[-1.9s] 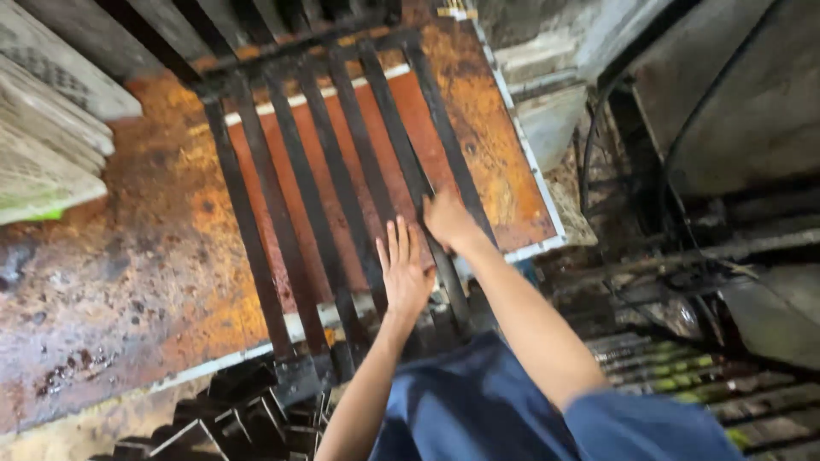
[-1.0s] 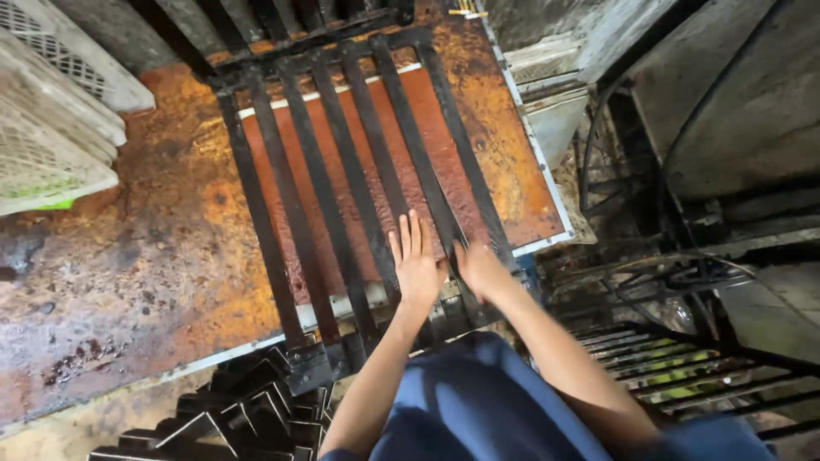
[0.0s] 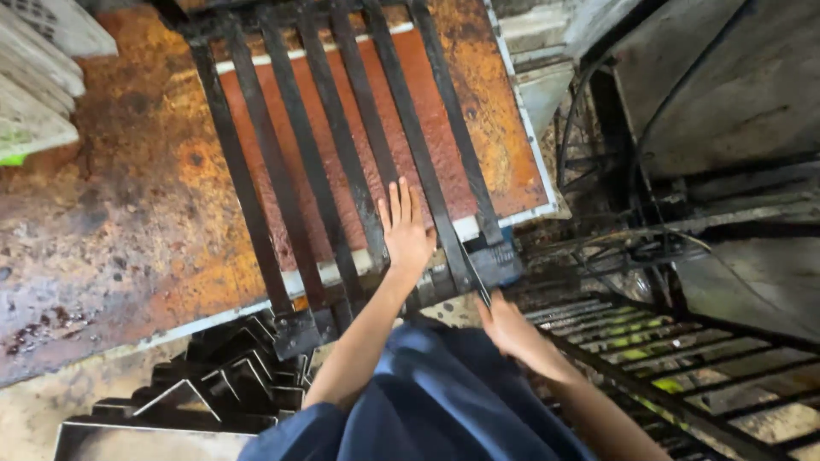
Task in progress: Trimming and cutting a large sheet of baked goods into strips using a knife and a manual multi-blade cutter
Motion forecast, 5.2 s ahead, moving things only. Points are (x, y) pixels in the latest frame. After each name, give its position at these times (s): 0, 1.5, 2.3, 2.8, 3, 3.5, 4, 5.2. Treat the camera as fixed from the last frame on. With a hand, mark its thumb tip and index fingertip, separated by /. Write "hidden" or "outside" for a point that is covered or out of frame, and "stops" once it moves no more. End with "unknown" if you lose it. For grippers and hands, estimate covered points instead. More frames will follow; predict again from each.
long knife with black handle: (478, 282) (380, 87) (379, 118) (378, 118) (381, 136) (390, 147) (394, 155) (424, 246)
left hand: (428, 230)/(412, 188) (397, 251)/(383, 207) (394, 252)/(383, 206) (393, 252)/(383, 205) (391, 249)/(381, 204) stops
right hand: (476, 299)/(490, 304) (386, 115)/(403, 106) (380, 131)/(397, 135) (374, 126)/(388, 133) (382, 141)/(395, 150) (390, 156)/(408, 161) (392, 164)/(410, 169) (413, 252)/(427, 255)

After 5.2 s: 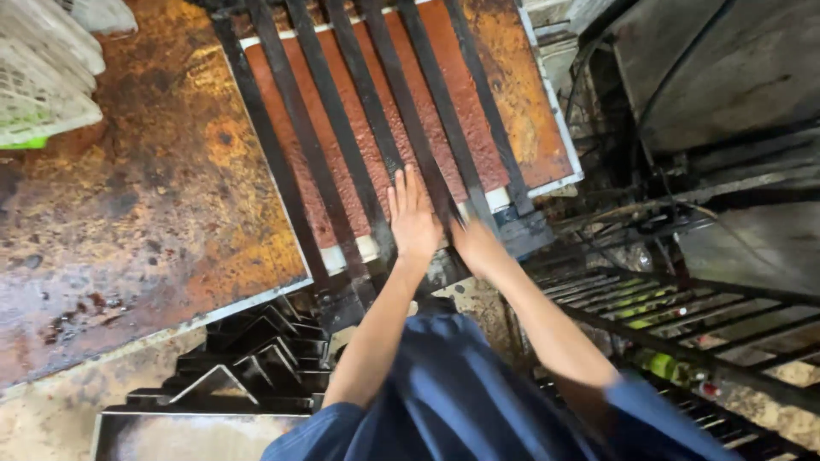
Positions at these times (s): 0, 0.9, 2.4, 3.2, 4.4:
long knife with black handle: (457, 218) (418, 145) (375, 112) (367, 105) (369, 103)
left hand: (428, 217)/(417, 174) (399, 227)/(381, 173) (403, 230)/(380, 176) (398, 232)/(379, 173) (393, 232)/(375, 175)
right hand: (448, 223)/(458, 227) (415, 160)/(432, 156) (374, 123)/(391, 131) (365, 112)/(382, 121) (366, 114)/(380, 127)

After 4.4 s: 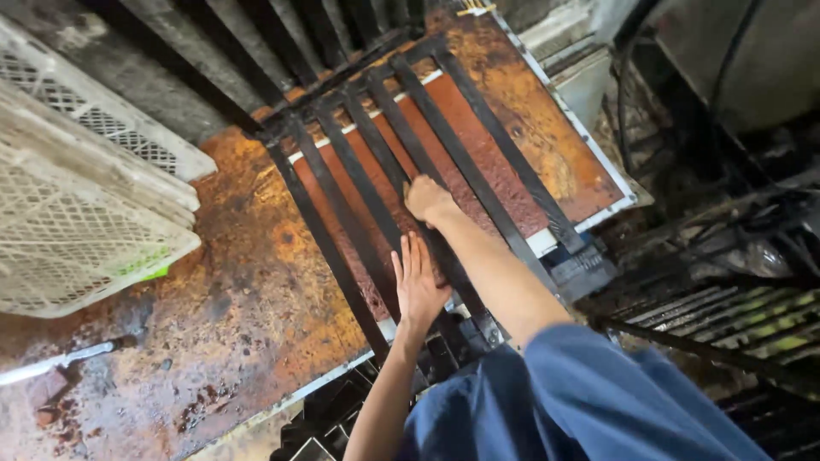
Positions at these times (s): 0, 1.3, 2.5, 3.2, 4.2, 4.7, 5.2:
long knife with black handle: (405, 177) (430, 206) (503, 314) (572, 348) (367, 166) (372, 180) (371, 174)
left hand: (448, 289)/(421, 240) (447, 279)/(423, 234) (455, 274)/(425, 228) (360, 354)/(371, 351) (427, 300)/(400, 257) stops
right hand: (403, 188)/(419, 194) (421, 216)/(440, 223) (508, 338)/(526, 351) (557, 396)/(557, 393) (370, 184)/(364, 155) (375, 199)/(370, 171) (374, 188)/(371, 164)

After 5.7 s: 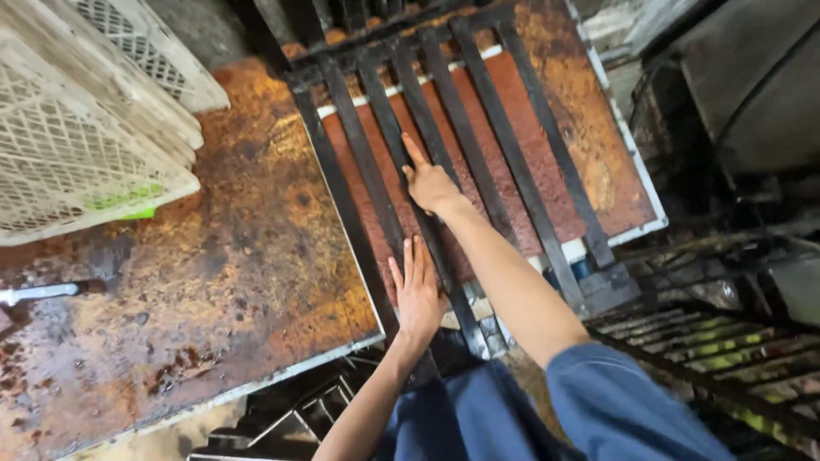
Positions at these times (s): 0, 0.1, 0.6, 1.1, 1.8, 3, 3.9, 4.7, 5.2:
long knife with black handle: (405, 150) (412, 169) (401, 149) (414, 187) (434, 248) (475, 340) (502, 398) (428, 220) (366, 157)
left hand: (438, 296)/(426, 247) (440, 293)/(424, 246) (434, 298)/(422, 247) (437, 290)/(423, 247) (434, 287)/(419, 248) (444, 274)/(425, 243) (438, 276)/(424, 240) (407, 307)/(393, 257) (401, 301)/(393, 258)
right hand: (405, 167)/(403, 135) (415, 185)/(412, 154) (399, 166)/(397, 131) (411, 201)/(412, 168) (418, 260)/(418, 215) (458, 348)/(455, 304) (487, 401)/(481, 355) (427, 237)/(432, 212) (366, 176)/(362, 145)

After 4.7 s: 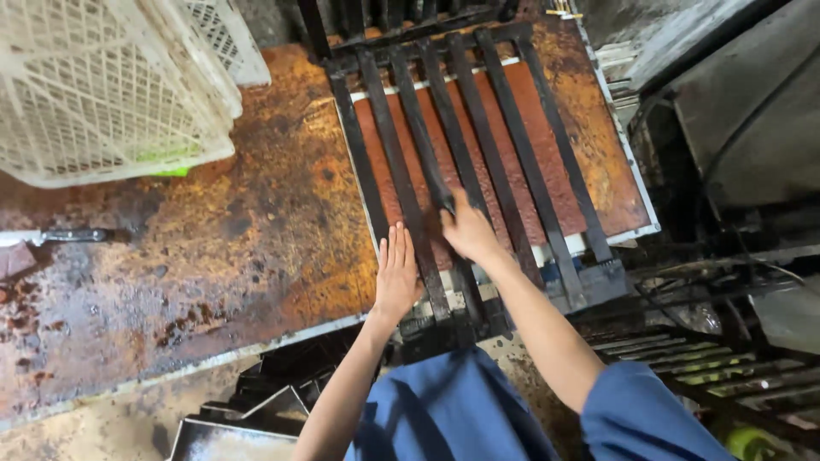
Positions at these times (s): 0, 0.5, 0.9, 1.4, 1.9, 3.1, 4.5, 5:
long knife with black handle: (445, 199) (395, 132) (397, 142) (406, 156) (408, 166) (419, 198) (429, 248) (436, 277)
right hand: (443, 213)/(448, 192) (394, 149)/(392, 122) (398, 159)/(399, 133) (404, 170)/(405, 141) (407, 183)/(407, 150) (408, 212)/(412, 172) (417, 260)/(420, 220) (422, 294)/(425, 256)

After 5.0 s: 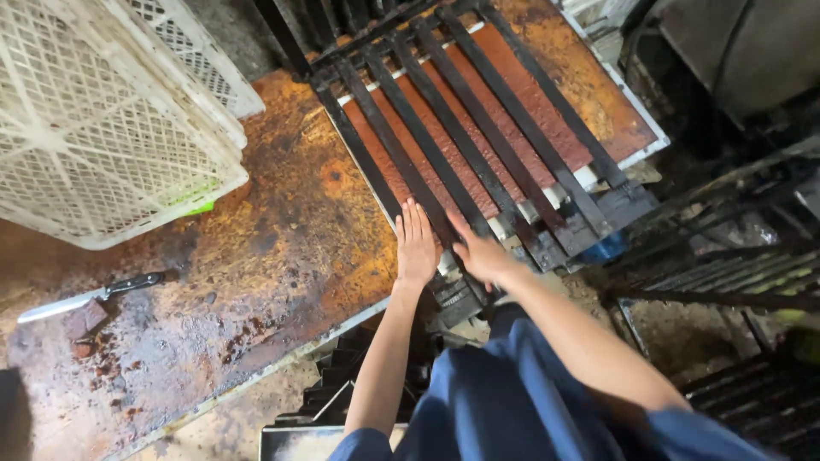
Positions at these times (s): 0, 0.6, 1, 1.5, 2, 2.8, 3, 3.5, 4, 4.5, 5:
long knife with black handle: (457, 236) (461, 237) (487, 275) (495, 274) (494, 276) (653, 223) (686, 189) (645, 133) (595, 98) (571, 84) (571, 84)
black slatted metal cutting guide: (461, 143) (461, 143) (461, 143) (461, 143) (461, 143) (457, 142) (444, 148) outside outside outside outside
left hand: (438, 246)/(420, 206) (440, 246)/(421, 206) (440, 245)/(420, 205) (443, 238)/(423, 201) (441, 239)/(422, 200) (546, 274)/(552, 263) (529, 274)/(539, 255) outside unknown
right hand: (448, 254)/(443, 220) (453, 262)/(447, 223) (483, 295)/(469, 253) (485, 291)/(481, 255) (494, 295)/(485, 257) (681, 261)/(677, 233) (720, 217)/(716, 194) (657, 150)/(661, 127) (618, 113)/(618, 83) (557, 94)/(546, 85) (530, 97)/(527, 94)

